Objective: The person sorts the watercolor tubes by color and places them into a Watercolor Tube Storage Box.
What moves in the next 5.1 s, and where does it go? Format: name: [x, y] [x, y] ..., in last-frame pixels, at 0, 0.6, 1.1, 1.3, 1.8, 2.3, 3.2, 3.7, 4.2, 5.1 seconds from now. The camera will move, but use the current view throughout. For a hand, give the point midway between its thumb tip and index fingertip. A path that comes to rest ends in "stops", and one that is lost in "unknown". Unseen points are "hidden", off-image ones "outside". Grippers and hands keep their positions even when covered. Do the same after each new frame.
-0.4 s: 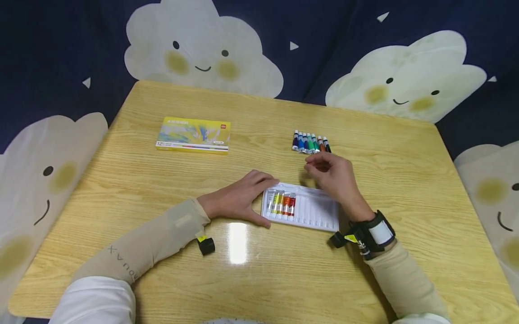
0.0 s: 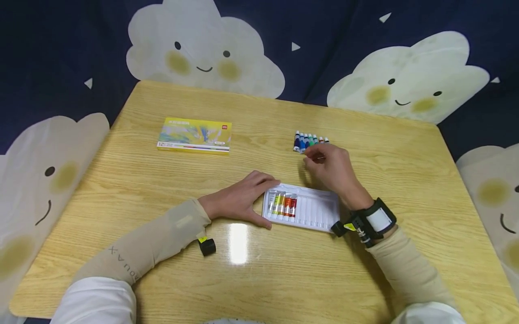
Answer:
dark purple watercolor tube: [297, 141] [297, 141] [297, 141] [297, 141] [297, 141] [297, 141] hidden hidden [285, 140] [294, 147]
right hand: [308, 157] [304, 148] [299, 148] [298, 146] [299, 143] [297, 144] [289, 144] [287, 144] [285, 139] [293, 139]

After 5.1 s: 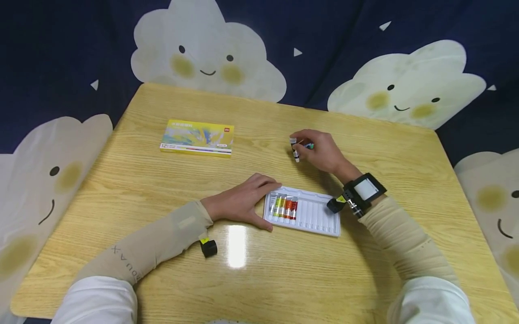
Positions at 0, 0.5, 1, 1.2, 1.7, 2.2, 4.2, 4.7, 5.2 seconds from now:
dark purple watercolor tube: [295, 150] [294, 160] [297, 167] [300, 168] [302, 174] [304, 181] [301, 209] stops
right hand: [295, 142] [295, 151] [298, 159] [301, 160] [304, 166] [306, 173] [304, 199] [303, 201] [302, 202]

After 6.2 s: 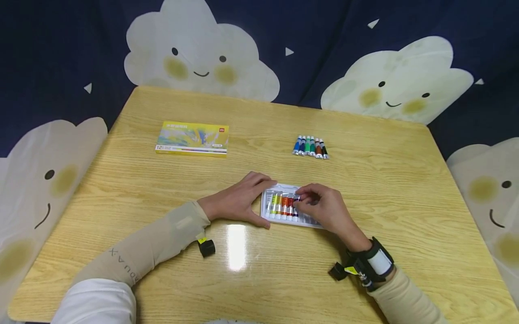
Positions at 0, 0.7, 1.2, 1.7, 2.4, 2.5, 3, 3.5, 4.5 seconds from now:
right hand: [298, 200] [297, 200] [300, 196] [309, 187] [309, 167] [309, 165] [307, 153] [301, 145] [298, 147]

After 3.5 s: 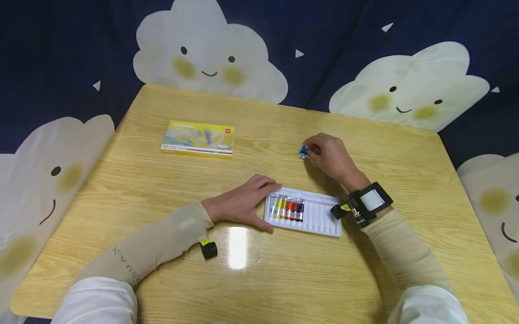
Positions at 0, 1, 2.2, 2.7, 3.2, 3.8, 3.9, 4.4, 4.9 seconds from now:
bright blue watercolor tube: [302, 150] [302, 150] [302, 150] [298, 149] [294, 147] [303, 154] [305, 155] [307, 166] [307, 175]
right hand: [308, 148] [304, 150] [300, 150] [295, 150] [295, 147] [298, 152] [300, 153] [306, 158] [307, 167]

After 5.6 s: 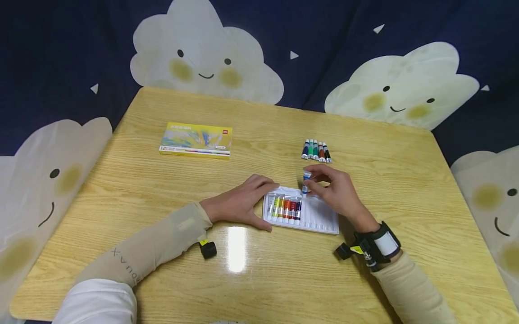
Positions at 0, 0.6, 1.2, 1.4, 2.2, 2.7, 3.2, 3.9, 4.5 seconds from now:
bright blue watercolor tube: [306, 184] [307, 190] [305, 194] [305, 196] [304, 206] stops
right hand: [307, 177] [308, 182] [306, 185] [307, 186] [305, 194] stops

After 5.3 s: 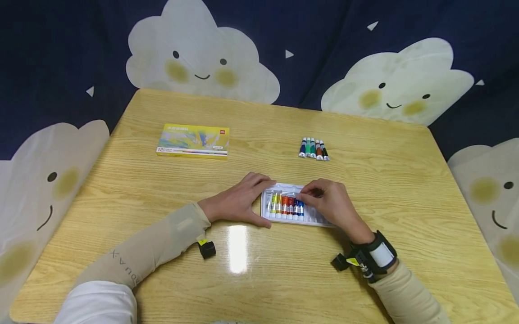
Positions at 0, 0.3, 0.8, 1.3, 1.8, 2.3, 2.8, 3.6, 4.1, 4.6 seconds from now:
right hand: [301, 196] [302, 196] [302, 196] [306, 190] [313, 181] [318, 165] [317, 161] [309, 151] [305, 150] [304, 153]

